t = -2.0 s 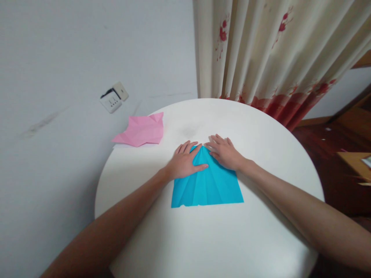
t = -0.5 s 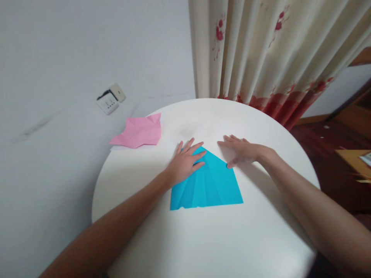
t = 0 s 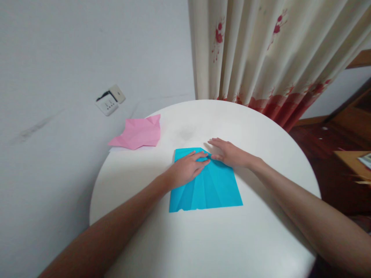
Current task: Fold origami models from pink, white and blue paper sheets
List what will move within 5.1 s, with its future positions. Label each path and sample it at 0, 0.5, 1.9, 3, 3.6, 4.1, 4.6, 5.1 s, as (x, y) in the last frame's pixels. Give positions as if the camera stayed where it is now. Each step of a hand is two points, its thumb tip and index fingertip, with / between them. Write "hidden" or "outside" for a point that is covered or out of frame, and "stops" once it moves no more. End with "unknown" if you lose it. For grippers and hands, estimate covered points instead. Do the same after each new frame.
left hand: (205, 168)/(212, 164) (205, 168)/(209, 155) (205, 168)/(207, 152) (205, 168)/(206, 151) unknown
right hand: (211, 156)/(208, 141) (210, 167)/(206, 145) (207, 160)/(205, 146) (206, 166)/(205, 146) (224, 164)/(219, 143) (211, 166)/(209, 144) (230, 169)/(221, 143) (209, 157)/(209, 141)

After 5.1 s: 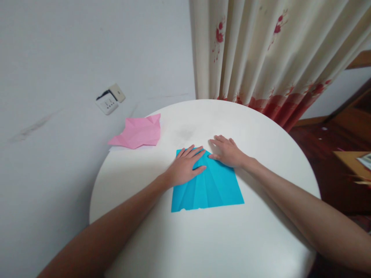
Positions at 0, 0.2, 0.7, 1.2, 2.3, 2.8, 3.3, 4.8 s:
right hand: (209, 157)/(209, 140) (210, 158)/(210, 140) (233, 168)/(222, 143) (210, 151)/(204, 149) unknown

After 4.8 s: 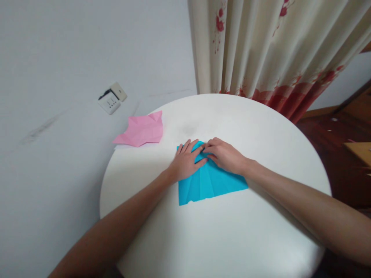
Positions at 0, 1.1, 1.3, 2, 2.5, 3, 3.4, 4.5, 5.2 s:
left hand: (207, 160)/(205, 146) (188, 153)/(182, 139) (187, 155)/(180, 145) (196, 156)/(204, 148) (200, 171)/(208, 159) (199, 169)/(210, 161) (198, 164)/(207, 163) (185, 171)/(189, 168) (203, 158)/(205, 145)
right hand: (207, 155)/(202, 156) (205, 160)/(204, 152) (205, 160)/(204, 152) (207, 161)/(206, 153) (208, 158)/(206, 154) (209, 155)/(205, 155) (205, 160)/(203, 152) (203, 162)/(203, 151) (205, 163)/(207, 155)

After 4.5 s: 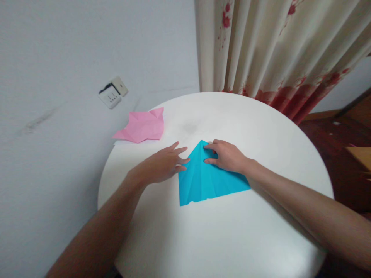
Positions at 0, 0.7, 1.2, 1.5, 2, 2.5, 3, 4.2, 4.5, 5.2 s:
left hand: (186, 169)/(190, 166) (204, 157)/(207, 143) (206, 162)/(208, 146) (206, 163)/(209, 158) (205, 164)/(208, 164) (200, 163)/(209, 163) stops
right hand: (204, 161)/(205, 150) (206, 162)/(208, 154) (210, 158)/(208, 151) (211, 158)/(209, 151) (211, 158)/(208, 150) (211, 157)/(208, 150) (217, 145)/(216, 141) (213, 150)/(212, 147) stops

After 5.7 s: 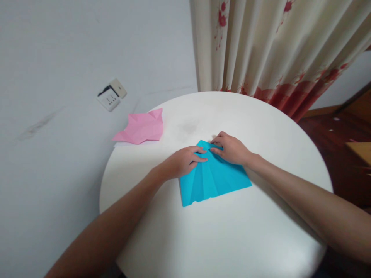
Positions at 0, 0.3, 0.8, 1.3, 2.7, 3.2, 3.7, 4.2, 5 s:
left hand: (198, 161)/(209, 161) (198, 161)/(209, 161) (197, 161)/(209, 161) (198, 161)/(209, 161) (197, 158)/(208, 156) (197, 163)/(197, 142) (191, 162)/(191, 142) (203, 161)/(208, 157) (204, 162)/(211, 158)
right hand: (212, 149)/(211, 146) (212, 149)/(211, 146) (212, 149)/(211, 146) (212, 149)/(211, 145) (208, 159)/(207, 144) (207, 159)/(207, 142) (207, 159)/(207, 142) (208, 156)/(208, 141) (218, 146)/(220, 149)

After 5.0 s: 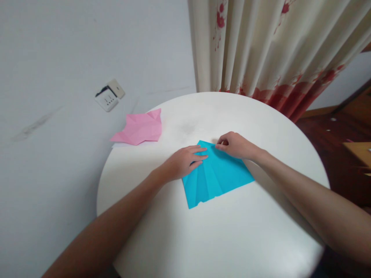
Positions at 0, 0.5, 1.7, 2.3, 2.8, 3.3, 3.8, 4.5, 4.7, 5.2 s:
blue paper sheet: (212, 172) (213, 172) (209, 174) (209, 174) (209, 178) stops
left hand: (203, 163)/(210, 158) (203, 162)/(210, 158) (201, 158)/(207, 156) (200, 158)/(207, 149) (200, 161)/(206, 150) (201, 162)/(208, 152) (203, 165)/(209, 162) (196, 161)/(210, 164) stops
right hand: (217, 146)/(219, 149) (215, 137)/(225, 151) (207, 151)/(213, 162) (208, 151)/(206, 147) (207, 161)/(206, 141) (211, 157)/(207, 142) (208, 156)/(207, 143) (207, 164)/(206, 142) (211, 170)/(206, 141) (218, 165)/(212, 137)

